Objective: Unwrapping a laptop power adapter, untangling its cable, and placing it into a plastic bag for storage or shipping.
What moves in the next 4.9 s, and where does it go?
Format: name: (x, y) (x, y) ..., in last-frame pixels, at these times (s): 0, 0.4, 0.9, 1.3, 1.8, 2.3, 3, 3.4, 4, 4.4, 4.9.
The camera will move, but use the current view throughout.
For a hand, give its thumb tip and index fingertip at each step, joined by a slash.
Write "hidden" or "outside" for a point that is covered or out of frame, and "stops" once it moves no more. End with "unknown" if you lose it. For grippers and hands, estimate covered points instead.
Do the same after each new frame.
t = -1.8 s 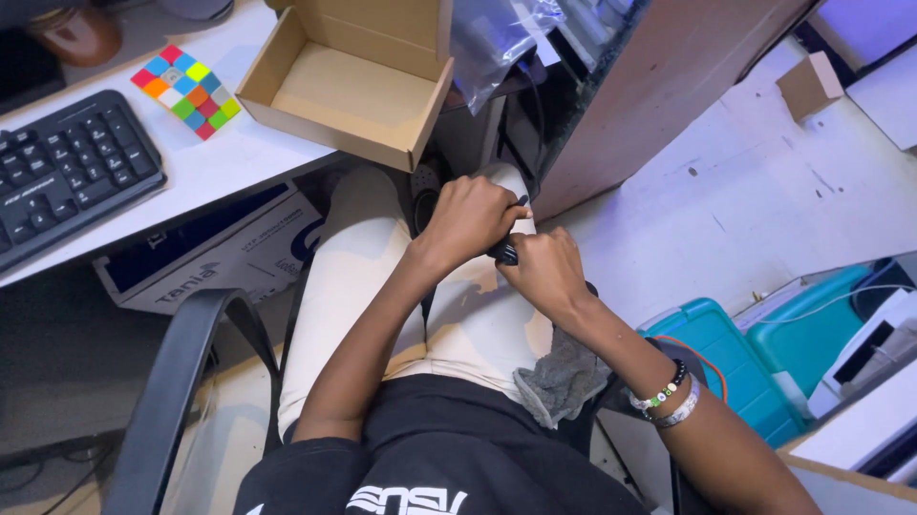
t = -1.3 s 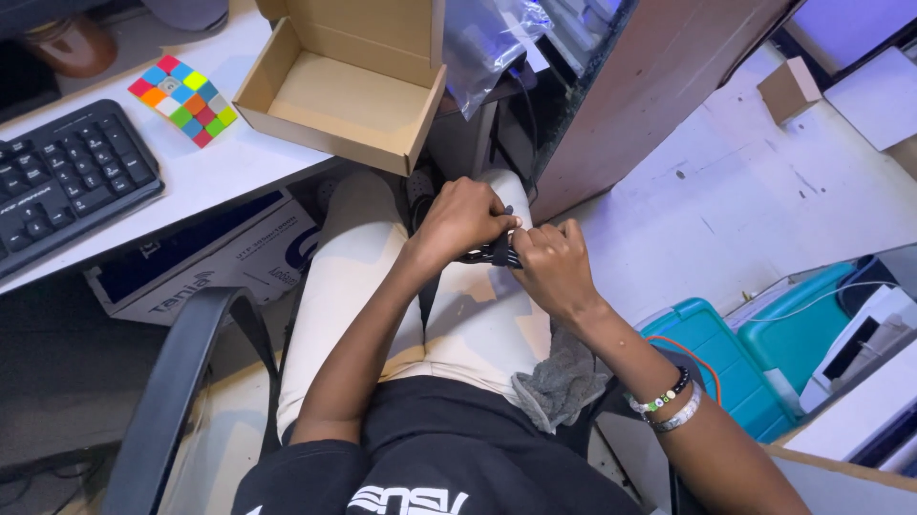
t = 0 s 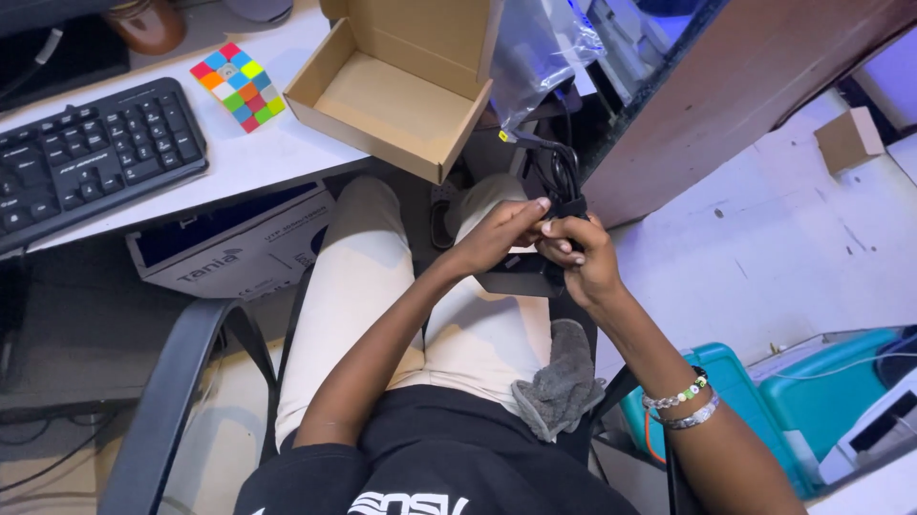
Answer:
black laptop power adapter with cable: (539, 266) (550, 291) (541, 287) (528, 275) (540, 270) (566, 296) (569, 284) (546, 265) (556, 280) (587, 295) (593, 253)
left hand: (546, 202)/(537, 235) (573, 235)/(535, 260) (564, 234)/(535, 268) (544, 228)/(521, 257) (535, 243)/(518, 263) (575, 255)/(553, 282) (580, 261)/(549, 270) (534, 228)/(532, 229) (560, 236)/(568, 259) (584, 260)/(572, 282) (583, 258)/(564, 270)
right hand: (543, 228)/(569, 251) (565, 257)/(578, 270) (611, 206)/(580, 258) (559, 203)/(548, 232) (566, 204)/(539, 234) (602, 229)/(575, 253) (598, 230)/(575, 249) (568, 204)/(551, 228) (594, 209)/(556, 240) (628, 236)/(599, 256) (585, 257)/(612, 239)

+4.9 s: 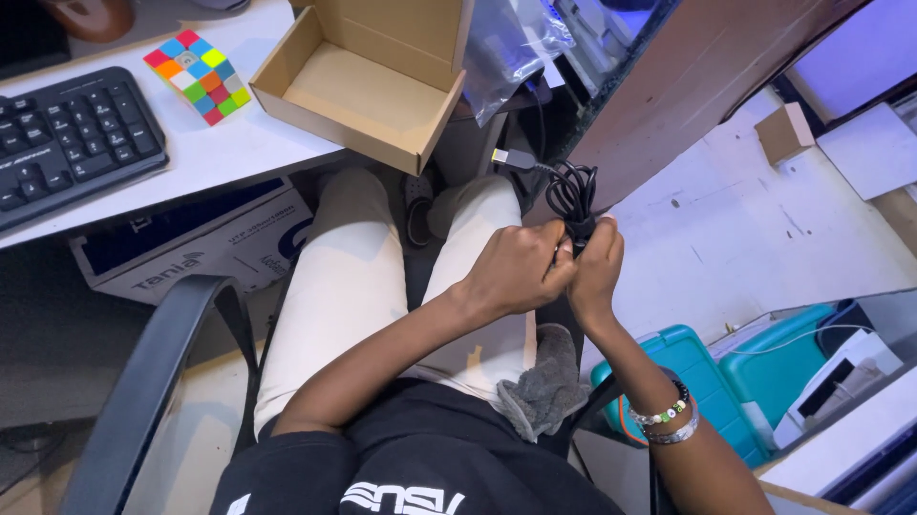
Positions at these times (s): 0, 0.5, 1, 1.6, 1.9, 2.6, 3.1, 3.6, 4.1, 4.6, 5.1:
black laptop power adapter with cable: (576, 240) (525, 233) (511, 269) (529, 284) (518, 255) (462, 234) (524, 220) (544, 213) (79, 128) (86, 87) (100, 83)
left hand: (572, 243)/(552, 257) (519, 204)/(507, 237) (507, 213)/(458, 207) (551, 235)/(557, 218) (528, 201)/(534, 194) (403, 171)/(410, 127) (500, 184)/(495, 177) (534, 265)/(517, 168) (148, 159)/outside (122, 112)/(24, 66) (126, 95)/(45, 73)
right hand: (566, 245)/(591, 227) (546, 184)/(527, 216) (529, 200)/(526, 222) (555, 222)/(533, 229) (553, 212)/(519, 217) (456, 267)/(442, 191) (568, 197)/(526, 187) (592, 219)/(545, 189) (484, 264)/(470, 199) (460, 278)/(441, 231) (502, 282)/(477, 246)

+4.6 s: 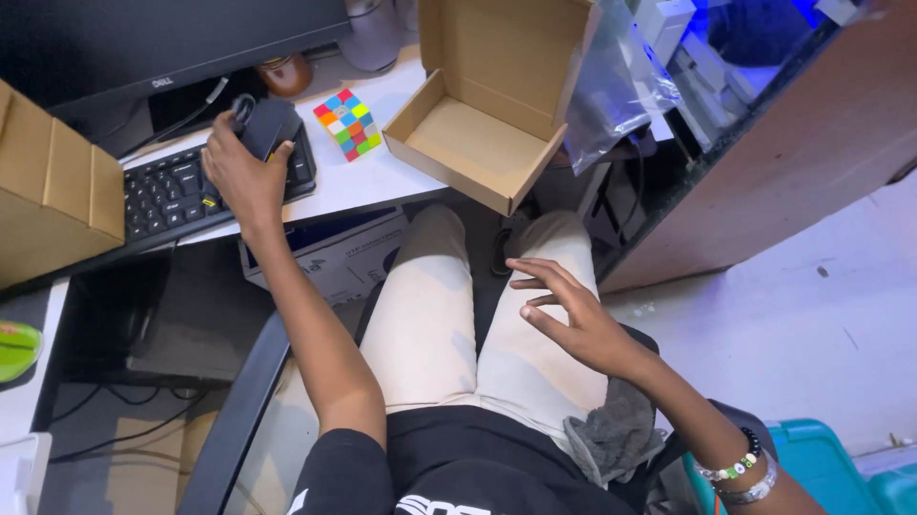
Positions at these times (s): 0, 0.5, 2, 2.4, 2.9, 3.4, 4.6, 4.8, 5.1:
black laptop power adapter with cable: (265, 129) (275, 126) (305, 115) (462, 140) (509, 171) (447, 192) (443, 194) (493, 190) (428, 188)
clear plastic zip bag: (616, 92) (616, 92) (616, 92) (690, 176) (683, 217) (599, 202) (641, 186) (668, 239) (584, 145)
left hand: (284, 147)/(232, 114) (290, 134)/(243, 118) (303, 143)/(275, 104) (426, 157)/(487, 87) (514, 162)/(554, 134) (444, 186)/(479, 177) (475, 218)/(490, 147) (542, 241)/(524, 180) (474, 209)/(430, 150)
right hand: (519, 310)/(509, 264) (560, 320)/(541, 283) (654, 186)/(633, 152) (736, 231)/(718, 238) (713, 273)/(717, 240) (640, 259)/(626, 209) (585, 304)/(577, 286) (629, 303)/(607, 305) (569, 307)/(547, 330)

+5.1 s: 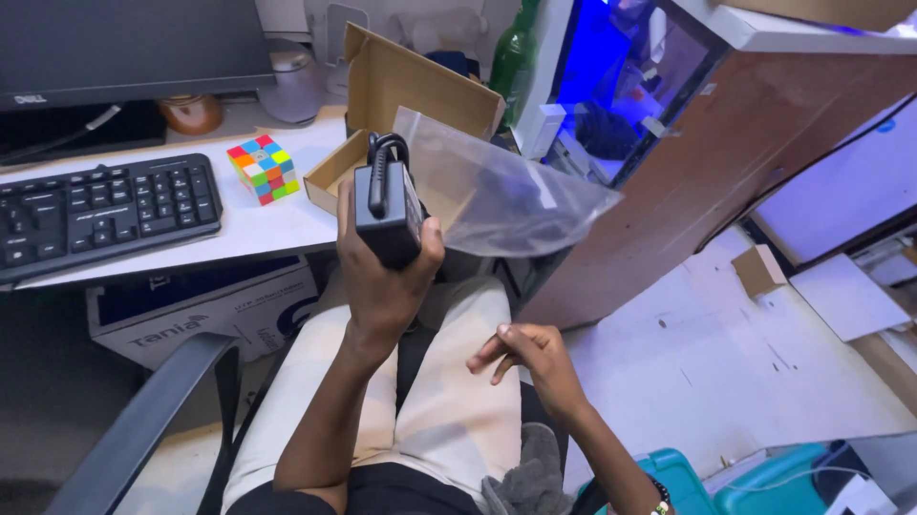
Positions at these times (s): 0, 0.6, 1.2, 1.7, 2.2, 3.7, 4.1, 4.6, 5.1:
black laptop power adapter with cable: (388, 207) (553, 292) (568, 308) (564, 325) (520, 305) (549, 312) (505, 295) (534, 287) (549, 309)
clear plastic zip bag: (502, 193) (493, 223) (506, 250) (517, 276) (464, 251) (432, 247) (228, 192) (389, 246) (430, 242)
left hand: (430, 226)/(390, 176) (565, 335)/(527, 231) (558, 333)/(548, 272) (539, 315)/(541, 285) (492, 294)/(486, 267) (398, 221)/(393, 226) (267, 228)/(262, 243) (460, 248)/(457, 246) (496, 263)/(488, 268)
right hand: (496, 327)/(476, 352) (544, 337)/(513, 278) (595, 304)/(538, 285) (564, 330)/(539, 304) (528, 333)/(503, 270) (606, 284)/(525, 271) (547, 266)/(490, 265) (571, 256)/(492, 246) (593, 282)/(525, 268)

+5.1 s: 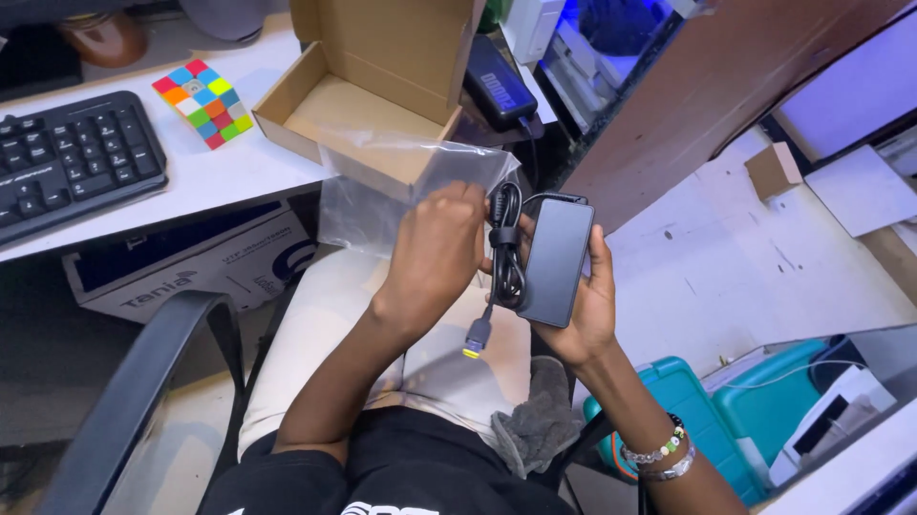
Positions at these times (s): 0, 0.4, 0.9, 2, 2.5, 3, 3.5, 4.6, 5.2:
black laptop power adapter with cable: (546, 260) (548, 277) (512, 266) (527, 227) (516, 256) (484, 230) (486, 208) (519, 221) (475, 197)
clear plastic zip bag: (401, 193) (446, 143) (424, 101) (511, 137) (485, 179) (452, 171) (460, 152) (527, 255) (494, 223)
left hand: (482, 211)/(474, 217) (529, 223)/(520, 226) (524, 219)/(521, 220) (568, 253)/(550, 246) (583, 272)/(533, 259) (553, 280)/(510, 250) (468, 260)/(484, 237) (509, 213)/(425, 141) (490, 247)/(490, 190)
right hand: (597, 227)/(517, 213) (595, 249)/(526, 238) (561, 215)/(500, 213) (532, 314)/(522, 273) (513, 332)/(525, 270) (512, 305)/(516, 254) (525, 255)/(497, 222) (573, 294)/(537, 270) (531, 283)/(512, 235)

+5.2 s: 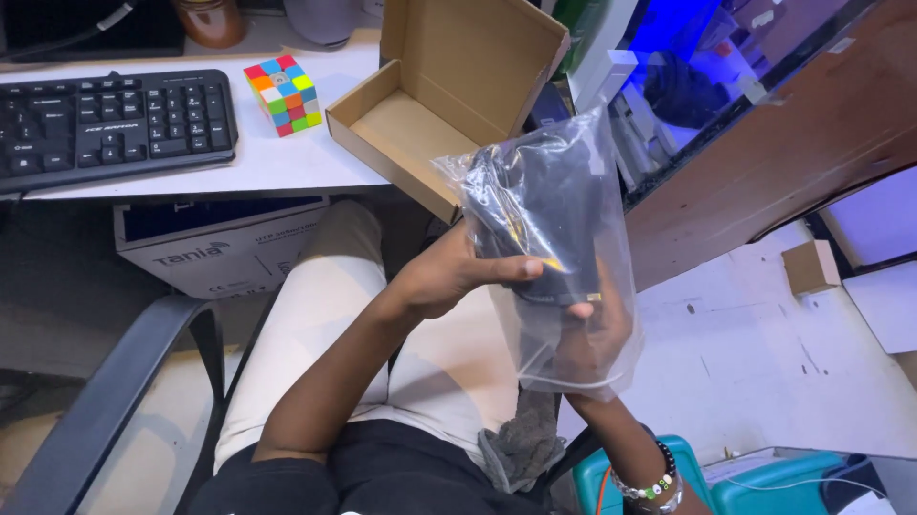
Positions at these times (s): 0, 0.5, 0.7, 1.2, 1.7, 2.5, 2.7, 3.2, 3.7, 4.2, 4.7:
black laptop power adapter with cable: (539, 222) (534, 212) (534, 208) (506, 192) (487, 199) (541, 243) (524, 338) (513, 340) (486, 327) (469, 318) (490, 328)
clear plastic zip bag: (552, 250) (556, 248) (560, 235) (543, 209) (524, 190) (605, 241) (527, 318) (516, 319) (488, 308) (467, 300) (492, 308)
left hand: (547, 272)/(550, 219) (551, 249)/(556, 229) (544, 234)/(542, 216) (527, 223)/(517, 198) (542, 246)/(524, 212) (488, 196)/(498, 127) (529, 256)/(552, 205) (536, 202)/(504, 242) (500, 185)/(473, 228) (471, 184)/(452, 209) (522, 209)/(490, 217)
right hand: (580, 314)/(564, 266) (601, 286)/(564, 315) (616, 301)/(592, 310) (577, 316)/(547, 306) (528, 342)/(532, 240) (663, 295)/(636, 253) (565, 312)/(562, 316) (550, 324)/(544, 325) (516, 310)/(514, 315) (496, 293)/(491, 294) (518, 311)/(514, 309)

